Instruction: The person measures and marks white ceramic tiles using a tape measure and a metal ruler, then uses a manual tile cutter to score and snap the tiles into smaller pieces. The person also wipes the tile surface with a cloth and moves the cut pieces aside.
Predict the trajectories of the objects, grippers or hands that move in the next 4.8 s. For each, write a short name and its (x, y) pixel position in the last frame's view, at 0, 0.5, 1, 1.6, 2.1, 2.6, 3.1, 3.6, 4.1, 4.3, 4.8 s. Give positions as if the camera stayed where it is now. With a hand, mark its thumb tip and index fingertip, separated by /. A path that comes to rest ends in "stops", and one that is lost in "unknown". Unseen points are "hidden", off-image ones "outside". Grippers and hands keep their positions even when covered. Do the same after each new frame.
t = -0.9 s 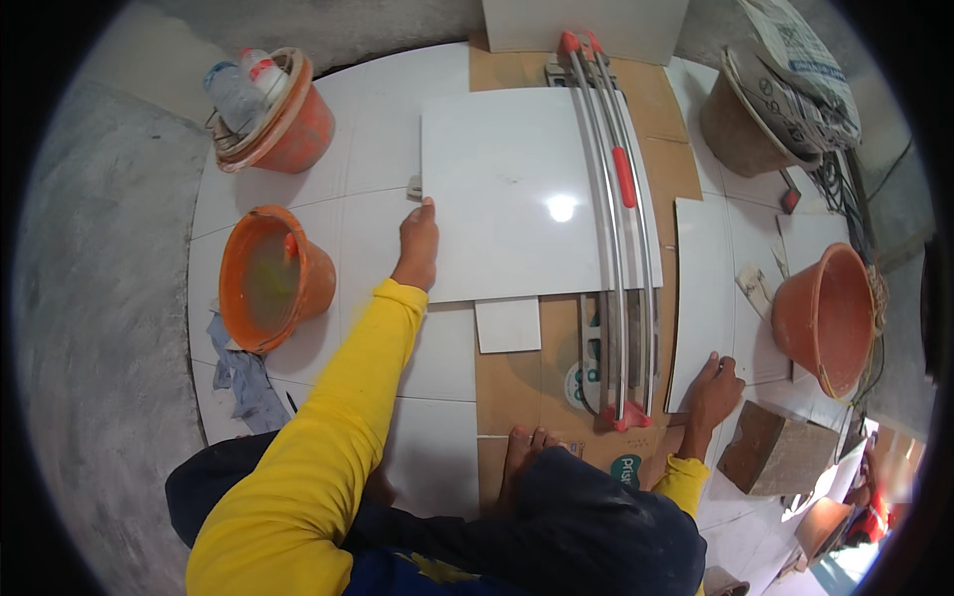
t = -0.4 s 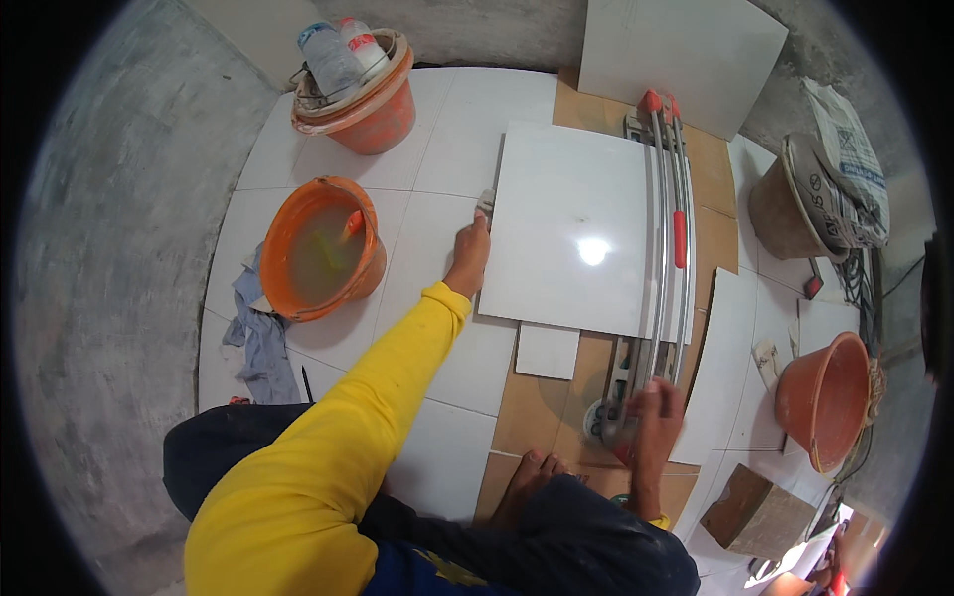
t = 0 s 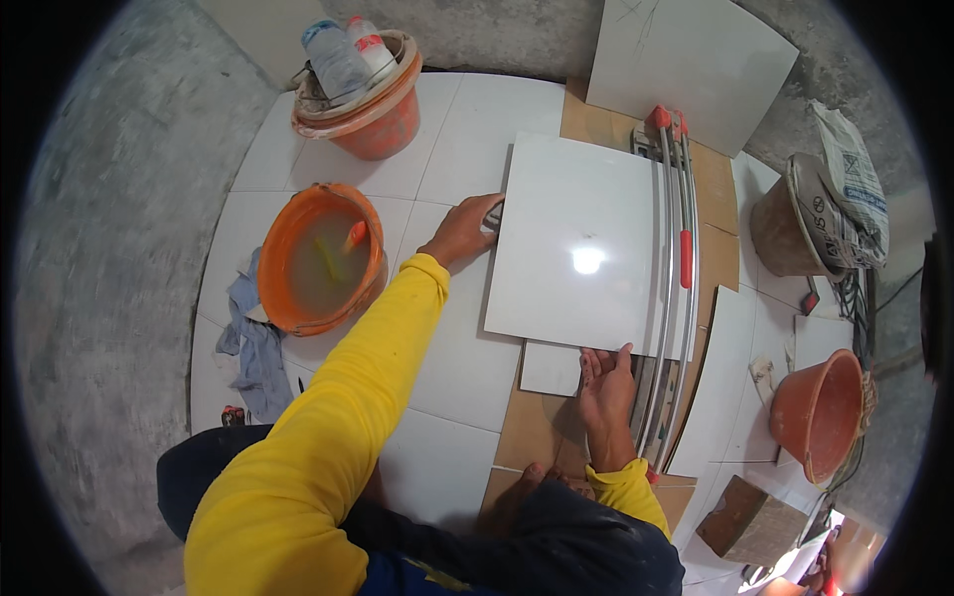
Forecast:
large white ceramic tile: (587, 246) (590, 246) (592, 249) (609, 248) (614, 246) (613, 245) (601, 242) (621, 245) (625, 247) (624, 245) (627, 235)
small grey block: (493, 216) (427, 195) (419, 202) stops
manual tile cutter with red handle: (674, 291) (674, 291) (674, 291) (674, 291) (674, 291) (674, 291) (666, 293) (677, 291) (695, 294) stops
left hand: (500, 232)/(504, 195) (428, 207)/(406, 192) (498, 248)/(484, 243) (512, 241)/(496, 235) (512, 230)/(494, 227) (514, 239)/(493, 234) (519, 243)/(495, 235) (608, 357)/(626, 314) (606, 355)/(622, 315) (605, 352)/(621, 313) (604, 338)/(622, 299)
right hand: (630, 344)/(608, 342) (626, 344)/(610, 339) (649, 363)/(640, 363) (687, 328)/(693, 325) (690, 320)/(695, 318) (696, 318)/(701, 317) (670, 265)/(684, 259) (703, 232)/(699, 237) (737, 206)/(734, 218) stops

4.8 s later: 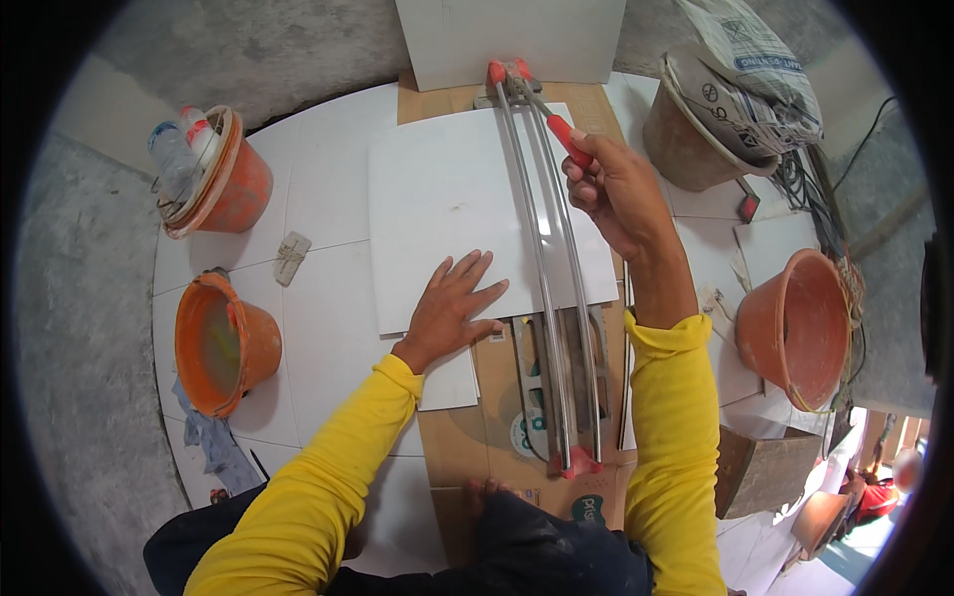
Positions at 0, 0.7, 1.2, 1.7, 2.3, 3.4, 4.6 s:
manual tile cutter with red handle: (556, 256) (561, 265) (561, 275) (558, 268) (558, 270) (563, 245) (561, 238)
left hand: (500, 331)/(506, 284) (381, 220)/(375, 239) (374, 217)/(372, 234) (375, 220)/(371, 236) (377, 220)/(372, 237) (539, 131)/(503, 95) (567, 144)/(510, 120)
right hand: (578, 133)/(578, 150) (577, 152)/(579, 172) (576, 151)/(571, 172) (576, 150)/(575, 171) (578, 151)/(576, 173) (578, 178)/(569, 185) (580, 139)/(582, 150)

